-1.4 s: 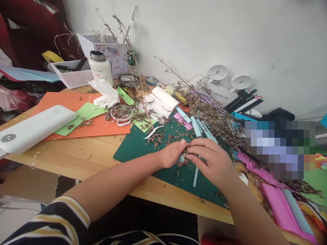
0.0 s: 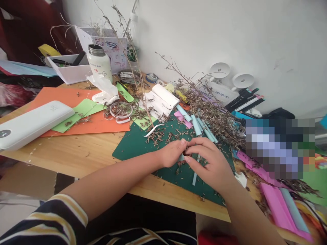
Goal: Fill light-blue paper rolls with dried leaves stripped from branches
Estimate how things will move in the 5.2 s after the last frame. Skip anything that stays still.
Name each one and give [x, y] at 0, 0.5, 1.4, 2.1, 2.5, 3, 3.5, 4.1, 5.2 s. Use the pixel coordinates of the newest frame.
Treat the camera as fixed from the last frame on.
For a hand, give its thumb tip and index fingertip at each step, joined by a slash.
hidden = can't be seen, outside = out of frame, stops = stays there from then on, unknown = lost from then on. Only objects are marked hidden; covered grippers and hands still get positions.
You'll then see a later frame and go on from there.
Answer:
pinch of dried leaves: hidden hidden hidden hidden hidden [219, 157] [218, 154] [192, 144] [187, 154]
right hand: [188, 156]/[186, 156] [190, 159]/[187, 156] [196, 158]/[196, 165] [185, 162]/[194, 165] [209, 149]/[200, 147] [222, 161]/[216, 149] [222, 153]/[220, 155] [191, 146]/[195, 140] [192, 159]/[190, 152]

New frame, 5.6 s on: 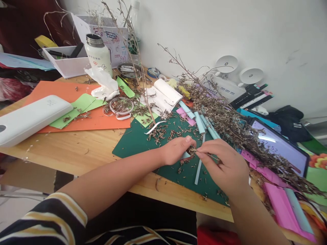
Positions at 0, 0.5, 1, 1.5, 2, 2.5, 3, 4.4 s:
thin translucent stick: [199, 168] [199, 168] [199, 168] [199, 168] [199, 168] [199, 168] [199, 168] [206, 160]
right hand: [200, 151]/[197, 155] [196, 157]/[186, 154] [193, 153]/[190, 156] [196, 153]/[193, 156] [198, 159]/[190, 152] [197, 160]/[189, 157] [192, 159]/[200, 166] [205, 147]/[211, 155]

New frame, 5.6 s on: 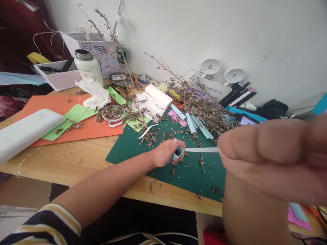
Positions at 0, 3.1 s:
right hand: [308, 119]/[255, 151] [200, 146]/[190, 152]

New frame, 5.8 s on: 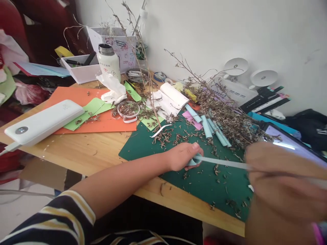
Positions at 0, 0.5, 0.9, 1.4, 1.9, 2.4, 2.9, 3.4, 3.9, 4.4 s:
light-blue paper roll: [194, 161] [193, 161] [197, 163] [200, 179] [181, 147] [180, 147] [178, 147] [176, 144] [174, 139] [176, 141]
thin translucent stick: [240, 165] [230, 167] [225, 168] [222, 168] [226, 173] stops
left hand: [197, 143]/[195, 166] [198, 143]/[195, 167] [200, 146]/[197, 170] [209, 183]/[199, 190] [171, 115]/[190, 131] [172, 120]/[184, 131] [171, 121]/[183, 131] [169, 119]/[180, 128] [159, 115]/[174, 122] [156, 116]/[176, 122]

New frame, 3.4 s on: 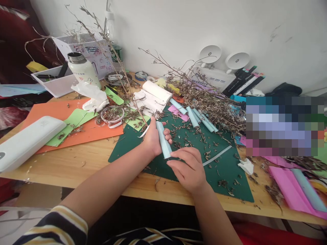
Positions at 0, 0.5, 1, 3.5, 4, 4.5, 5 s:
light-blue paper roll: [163, 140] [160, 135] [160, 137] [172, 150] [178, 146] [180, 158] [165, 154]
bunch of dried leafy branches: [220, 111] [220, 111] [220, 111] [220, 111] [220, 111] [220, 111] [230, 117]
left hand: [152, 117]/[165, 124] [141, 115]/[156, 119] [138, 117]/[156, 119] [184, 145]/[181, 150] [189, 150]/[188, 146] [194, 169]/[196, 144] [154, 160]/[162, 150]
right hand: [175, 160]/[169, 165] [168, 157]/[166, 159] [168, 154]/[167, 157] unknown

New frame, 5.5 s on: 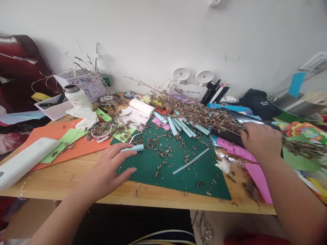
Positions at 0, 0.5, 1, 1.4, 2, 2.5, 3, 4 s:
light-blue paper roll: [132, 148] [124, 151] stops
bunch of dried leafy branches: [209, 118] [226, 99] [225, 87] [184, 60] [139, 76] [145, 82] [164, 98] [178, 102]
left hand: [131, 167]/[135, 154] [148, 161]/[150, 155] [144, 151]/[145, 149] [166, 132]/[166, 127] [167, 97]/[164, 99] [164, 93]/[163, 96] [191, 117]/[185, 122] [187, 131]/[181, 124]
right hand: [243, 129]/[245, 128] [299, 121]/[305, 119] [300, 112]/[308, 107] [232, 97]/[233, 93] [204, 116]/[206, 101] [232, 152]/[230, 159] [215, 165]/[215, 177] [211, 175]/[208, 179]

